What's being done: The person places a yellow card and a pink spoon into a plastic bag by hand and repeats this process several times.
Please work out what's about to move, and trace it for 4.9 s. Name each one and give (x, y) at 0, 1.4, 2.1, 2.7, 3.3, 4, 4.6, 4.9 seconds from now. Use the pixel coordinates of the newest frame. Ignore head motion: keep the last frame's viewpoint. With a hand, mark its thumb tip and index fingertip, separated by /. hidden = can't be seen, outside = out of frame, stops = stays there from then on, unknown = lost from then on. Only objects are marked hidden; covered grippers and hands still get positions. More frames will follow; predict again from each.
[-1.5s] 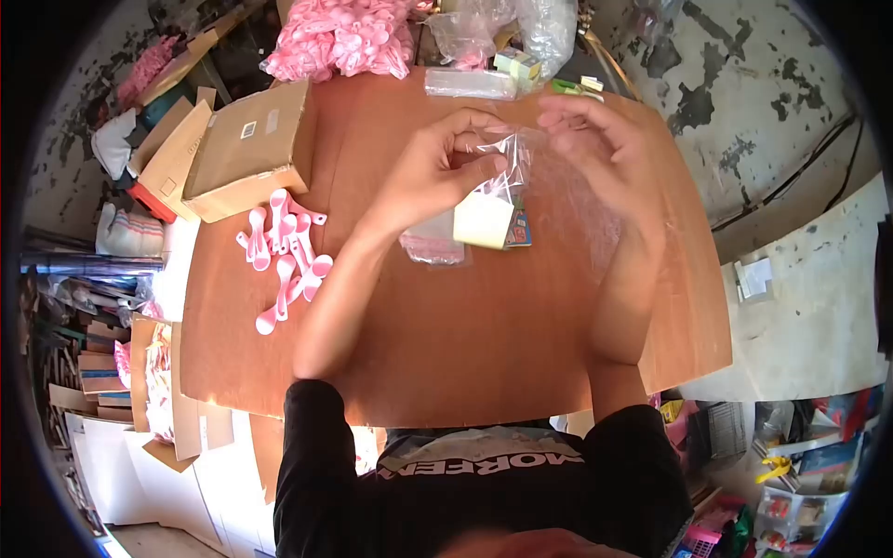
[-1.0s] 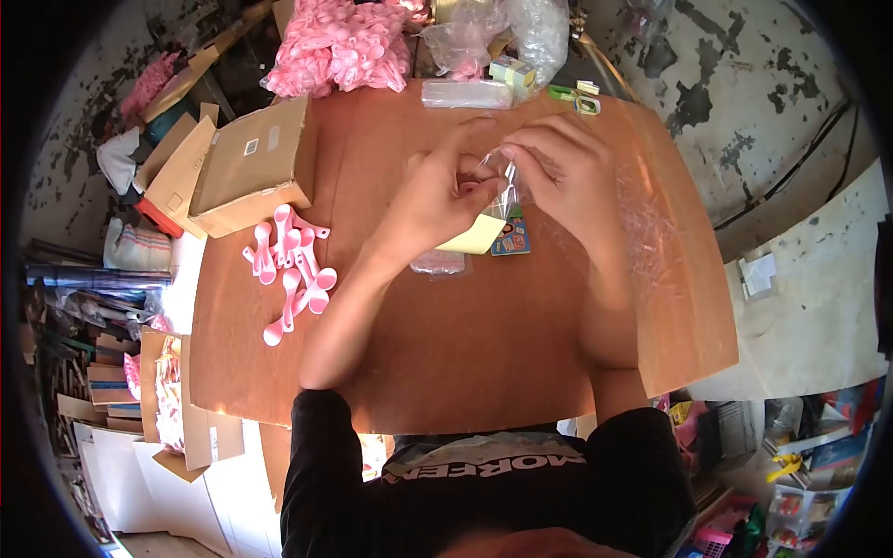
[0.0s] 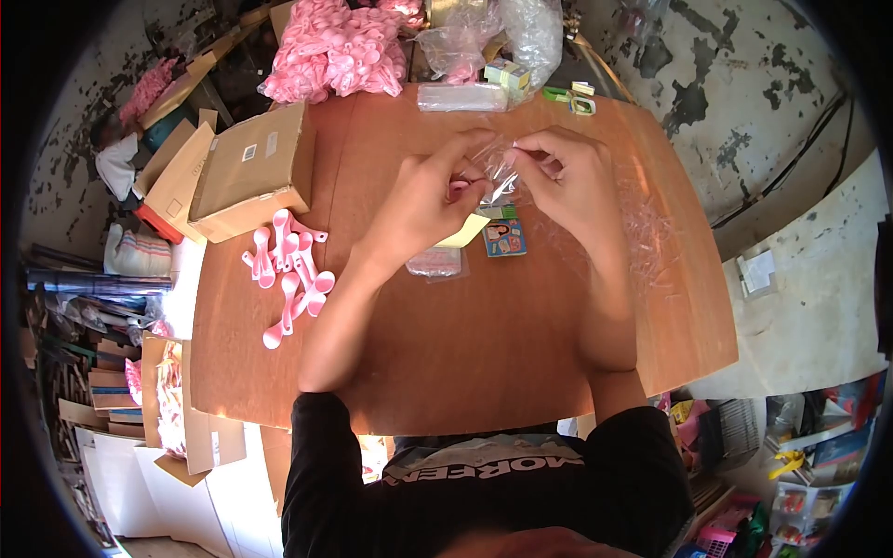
clear packet with yellow card and pink spoon: (474, 209) (471, 204) (476, 184) (480, 192) (476, 205) (475, 208) (378, 266) (234, 456)
left hand: (481, 188)/(489, 136) (475, 190)/(481, 161) (456, 142)/(472, 137) (455, 138)/(474, 132) (445, 153)/(460, 135) (461, 169)/(465, 158) (349, 280)/(324, 215) (217, 460)/(202, 466)
right hand: (511, 157)/(517, 147) (485, 168)/(487, 161) (502, 148)/(499, 137) (509, 138)/(509, 124) (524, 153)/(514, 144) (513, 156)/(509, 151) (504, 208)/(500, 144) (550, 169)/(533, 144)

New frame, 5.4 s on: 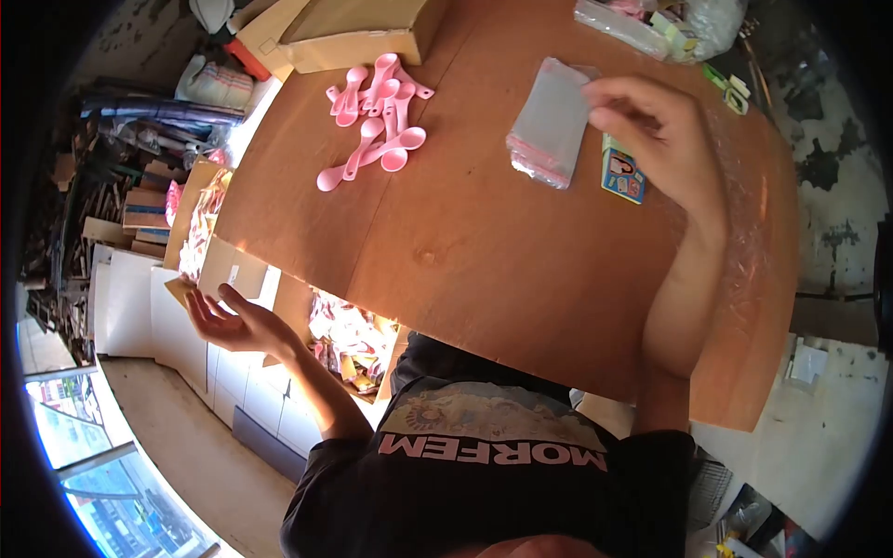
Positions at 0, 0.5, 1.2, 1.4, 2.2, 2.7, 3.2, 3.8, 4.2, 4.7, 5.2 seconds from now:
clear plastic bag: hidden (545, 122) (580, 92) (610, 84) (612, 78) (618, 86) (593, 101) (575, 111) (560, 29) outside outside
yellow card with printed front: hidden hidden (621, 166) (623, 167) (680, 39) (643, 68) (583, 90) (555, 119) (537, 37) outside outside
left hand: (222, 285)/(193, 298) (533, 81)/(558, 70) (573, 76)/(580, 69) (599, 71)/(607, 64) (610, 60)/(615, 57) (620, 73)/(622, 66) (623, 61)/(631, 52) (631, 83)/(645, 56) (552, 30)/(561, 0) outside outside
right hand: (599, 115)/(588, 94) (552, 139)/(554, 134) (625, 181)/(626, 160) (627, 201)/(631, 180) (732, 56)/(740, 49) (691, 56)/(688, 49) (634, 69)/(634, 55) (607, 127)/(595, 111) (625, 53)/(618, 25) (426, 96)/(424, 79) (426, 74)/(414, 60)

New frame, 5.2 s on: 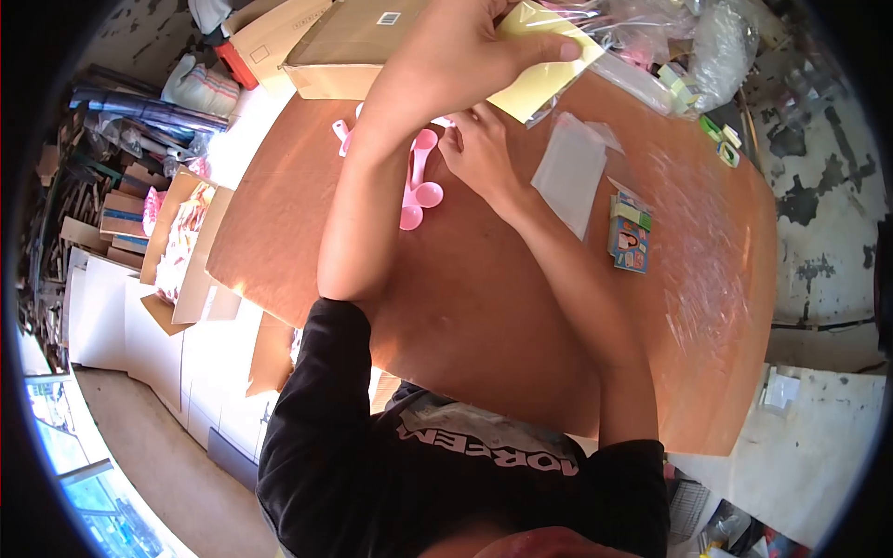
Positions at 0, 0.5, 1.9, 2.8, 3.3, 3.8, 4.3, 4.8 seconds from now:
clear plastic bag: (554, 56) (568, 81) (675, 190) (612, 221) (662, 189) (632, 173) (662, 178) (661, 190)
yellow card with printed front: (544, 63) (551, 91) (666, 207) (592, 234) (644, 205) (620, 190) (659, 198) (648, 207)
pink plastic spoon: (444, 123) (588, 166) (671, 175) (623, 212) (656, 174) (638, 165) (658, 174) (661, 159)
left hand: (571, 44)/(567, 15) (580, 79)/(576, 55) (668, 164)/(676, 135) (653, 192)/(671, 187) (678, 141)/(696, 135) (657, 138)/(663, 127) (677, 119)/(674, 60) (676, 177)/(684, 147)
right hand: (453, 129)/(444, 113) (627, 153)/(618, 141) (703, 163)/(705, 149) (694, 194)/(697, 190) (804, 238)/(800, 231) (684, 205)/(679, 168) (676, 163)/(675, 154) (720, 164)/(717, 146)

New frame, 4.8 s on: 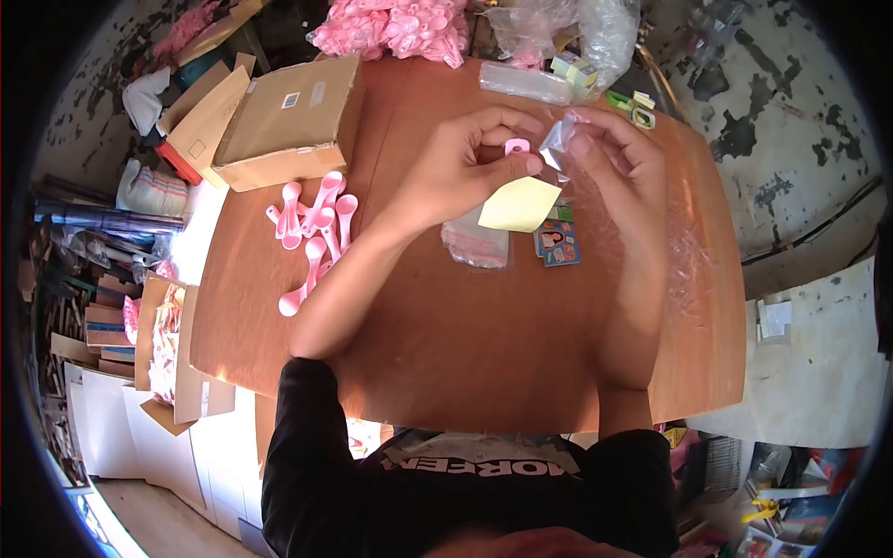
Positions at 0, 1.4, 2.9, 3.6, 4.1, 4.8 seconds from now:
clear plastic bag: (527, 184) (536, 201) hidden hidden hidden hidden
clear plastic bag: hidden hidden hidden (469, 209) (477, 141) (479, 118)
yellow card with printed front: hidden hidden hidden hidden (538, 239) (546, 197)
left hand: (538, 167)/(542, 135) (499, 137)/(524, 129) (285, 443)/(267, 431) (453, 190)/(470, 159) (480, 134)/(489, 123) (458, 118)/(470, 110)
right hand: (572, 136)/(569, 119) (597, 160)/(587, 149) (514, 214)/(498, 184) (489, 210)/(488, 209) (553, 218)/(552, 200) (589, 198)/(595, 189)

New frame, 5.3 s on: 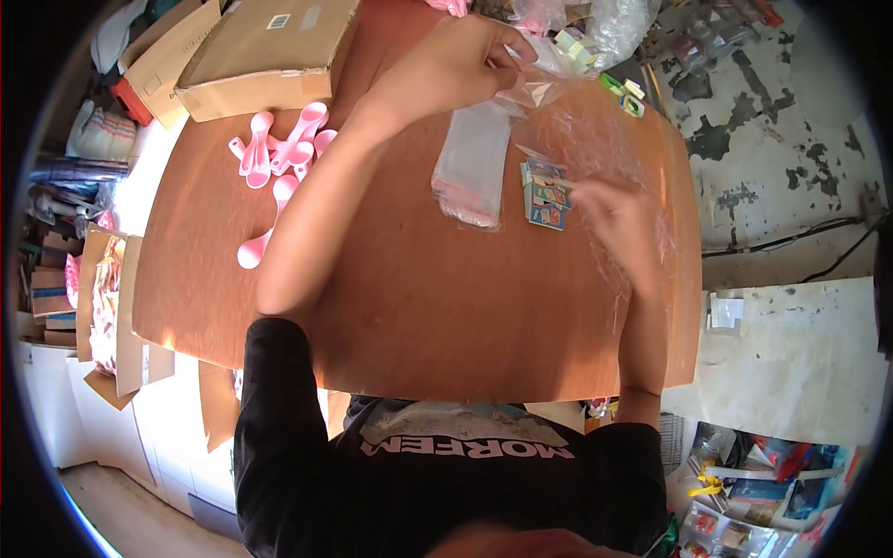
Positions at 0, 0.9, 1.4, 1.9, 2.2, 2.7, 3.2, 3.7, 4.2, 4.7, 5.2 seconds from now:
clear plastic bag: (537, 77) (557, 118) (555, 136) (546, 150) (548, 150) (523, 57) (561, 59) (524, 69) (564, 124) (578, 118) (557, 161)
yellow card with printed front: (561, 187) (604, 113) (557, 134) (543, 157) (549, 156) (516, 64) (544, 67) (508, 81) (555, 132) (581, 126) (559, 176)
pink plastic spoon: hidden hidden hidden hidden hidden hidden hidden (573, 88) (643, 98) (634, 109) (614, 155)
left hand: (512, 75)/(524, 61) (554, 123)/(563, 110) (578, 128)/(583, 112) (577, 132)/(587, 110) (576, 150)/(586, 119) (528, 63)/(517, 31) (559, 84)/(543, 50) (531, 73)/(524, 42) (572, 144)/(572, 104) (591, 126)/(595, 87) (589, 120)/(585, 117)
right hand: (581, 195)/(581, 186) (638, 114)/(638, 107) (592, 121)/(591, 110) (578, 159)/(568, 132) (567, 163)/(555, 144) (542, 106)/(544, 87) (323, 212)/(318, 197) (569, 98)/(595, 52) (636, 95)/(667, 74) (618, 101)/(617, 83) (613, 117)/(616, 103)

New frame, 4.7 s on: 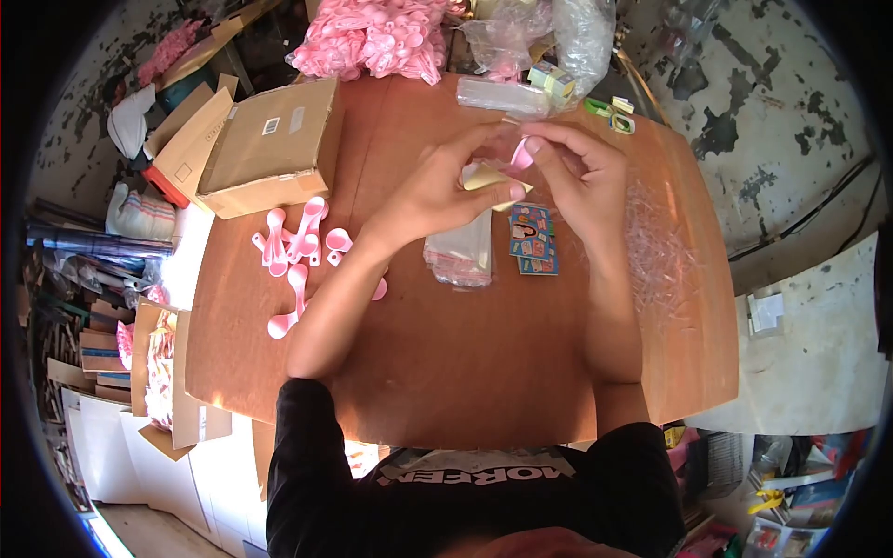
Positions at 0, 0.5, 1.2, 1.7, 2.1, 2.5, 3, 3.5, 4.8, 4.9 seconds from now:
clear plastic bag: (502, 174) (488, 223) (488, 234) (512, 217) (486, 204) (492, 208) (518, 220) (509, 188) (511, 214) (513, 214)
yellow card with printed front: (495, 186) (481, 240) (480, 248) (502, 244) (476, 228) (486, 227) (511, 240) (506, 209) (508, 226) (509, 226)
pink plastic spoon: (522, 156) (500, 212) (500, 230) (510, 211) (496, 193) (504, 195) (525, 213) (516, 169) (524, 177) (525, 175)
left hand: (518, 178)/(515, 137) (512, 173)/(515, 169) (512, 213)/(526, 199) (507, 181)/(522, 157) (493, 157)/(501, 139) (503, 165)/(506, 126) (524, 217)/(530, 145) (509, 168)/(507, 125) (481, 160)/(495, 153) (489, 170)/(495, 159)
right hand: (534, 144)/(530, 125) (530, 163)/(527, 149) (530, 185)/(532, 181) (646, 179)/(644, 176) (612, 187)/(617, 175) (515, 164)/(512, 152) (533, 158)/(531, 154) (542, 166)/(537, 152) (565, 187)/(555, 169) (554, 195)/(551, 168)

